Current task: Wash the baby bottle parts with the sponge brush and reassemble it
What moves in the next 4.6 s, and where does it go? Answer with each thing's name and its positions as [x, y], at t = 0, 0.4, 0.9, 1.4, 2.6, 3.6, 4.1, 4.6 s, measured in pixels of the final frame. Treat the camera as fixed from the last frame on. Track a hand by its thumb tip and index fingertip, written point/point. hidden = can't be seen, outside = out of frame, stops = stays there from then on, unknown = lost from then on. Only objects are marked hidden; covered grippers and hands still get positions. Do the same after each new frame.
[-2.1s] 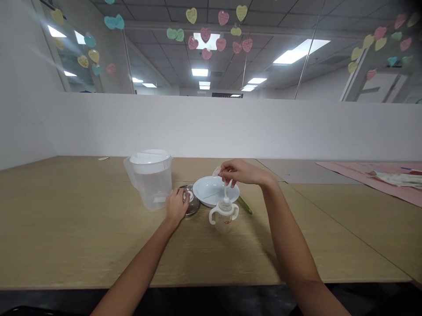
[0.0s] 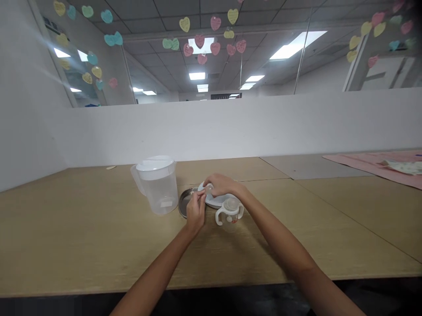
baby bottle with white handles: [230, 213] [230, 213] [229, 213] [226, 213] [224, 221] [222, 214] [221, 212] [220, 209]
white screw collar ring: [203, 189] [228, 179] [234, 194] [226, 202] [224, 209] [225, 205] stops
clear silicone nipple: [208, 189] [226, 172] [233, 185] [225, 193] [223, 199] [225, 198] [228, 196] [228, 197]
left hand: [203, 197]/[205, 193] [228, 220]/[222, 202] [223, 216]/[219, 215] [219, 216]/[214, 217] [213, 213]/[213, 214] [215, 212]/[218, 207] [226, 219]/[223, 203] [223, 219]/[223, 203]
right hand: [213, 193]/[206, 187] [223, 179]/[232, 182] [228, 193]/[226, 191] [228, 201]/[216, 196] [219, 201]/[219, 203] [229, 200]/[223, 190] [228, 209]/[231, 189] [223, 209]/[223, 196]

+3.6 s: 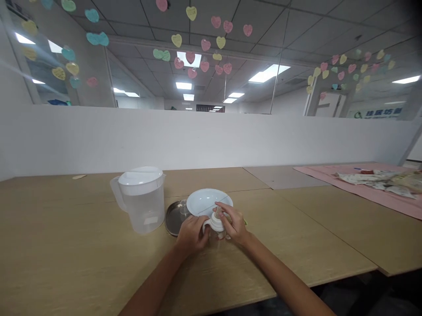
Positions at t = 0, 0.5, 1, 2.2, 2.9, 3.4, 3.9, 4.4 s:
clear dome bottle cap: [181, 208] [181, 208] [181, 208] [181, 208] [180, 207] [194, 202] [214, 210] [216, 212]
left hand: [207, 228]/[210, 222] [218, 235]/[215, 218] [215, 235]/[215, 218] [213, 235]/[210, 226] [185, 214]/[183, 204] [196, 210]/[193, 199] [211, 218]/[212, 205] [212, 223]/[212, 204]
right hand: [222, 215]/[216, 205] [221, 224]/[223, 203] [215, 224]/[215, 210] [214, 223]/[216, 213] [212, 223]/[216, 213] [211, 224]/[221, 206] stops

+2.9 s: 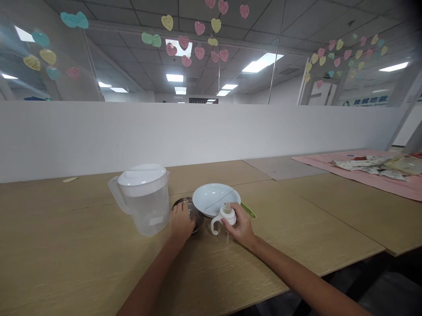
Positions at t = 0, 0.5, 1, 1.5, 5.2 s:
clear dome bottle cap: [186, 205] [203, 199] [226, 207] [226, 208] hidden
left hand: [192, 212]/[189, 202] [206, 207]/[202, 196] [224, 215]/[224, 201] [225, 220]/[222, 200] [236, 210]/[233, 191]
right hand: [224, 220]/[226, 209] [222, 221]/[231, 201] [221, 221]/[230, 199] stops

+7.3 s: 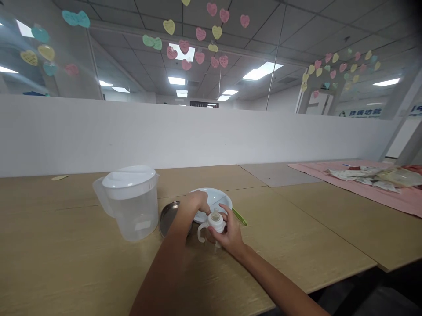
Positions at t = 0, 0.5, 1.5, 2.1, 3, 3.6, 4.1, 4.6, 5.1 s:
white screw collar ring: [216, 221] [217, 222] [220, 224] [224, 224] [210, 210] [211, 193] [208, 171] [198, 168] [208, 179]
clear silicone nipple: [216, 214] [216, 215] hidden hidden [210, 204] [209, 188] [205, 165] [195, 162] [206, 173]
thin clear straw: hidden hidden hidden hidden hidden [214, 205] [220, 188] [212, 200] hidden
left hand: [210, 217]/[207, 206] [207, 212]/[210, 206] [214, 229]/[220, 214] [226, 215]/[223, 217] [209, 199]/[210, 203] [207, 183]/[215, 186] [198, 163]/[205, 159] [191, 157]/[193, 153] [205, 166]/[209, 163]
right hand: [210, 228]/[219, 205] [210, 229]/[219, 206] [210, 229]/[220, 210] [214, 226]/[224, 207] [214, 227]/[215, 217] [214, 211]/[210, 208] [222, 188]/[218, 185] [218, 198]/[218, 201] [217, 210]/[215, 209]

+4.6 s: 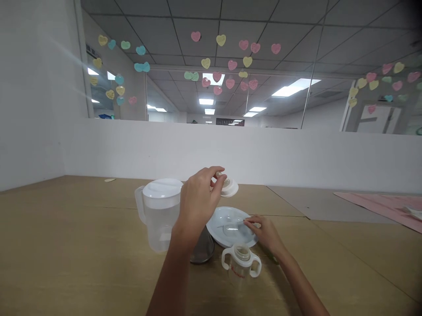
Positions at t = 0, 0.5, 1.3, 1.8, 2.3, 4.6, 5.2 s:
clear plastic pitcher with white lid: [162, 214] [162, 214] [162, 214] [162, 214] [162, 214] hidden [193, 179]
white screw collar ring: [229, 188] [239, 200] [259, 212] [261, 223] [255, 224] [242, 235] [242, 235]
clear silicone nipple: [226, 182] [237, 193] [250, 207] [258, 215] [240, 214] [233, 228] [233, 228]
left hand: [223, 177]/[225, 172] [236, 187]/[240, 183] [258, 207]/[261, 206] [264, 219]/[263, 226] [252, 208]/[252, 214] unknown
right hand: [245, 221]/[244, 223] [243, 235]/[240, 232] [258, 218]/[250, 209] [264, 225]/[253, 210] [263, 232]/[250, 216] [245, 230]/[245, 222] [248, 228]/[249, 216]

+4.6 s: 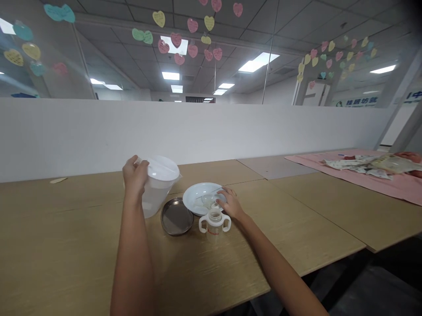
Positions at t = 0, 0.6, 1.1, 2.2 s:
clear plastic pitcher with white lid: hidden [160, 164] [165, 161] [177, 166]
right hand: [218, 200]/[217, 194] [219, 198]/[220, 188] stops

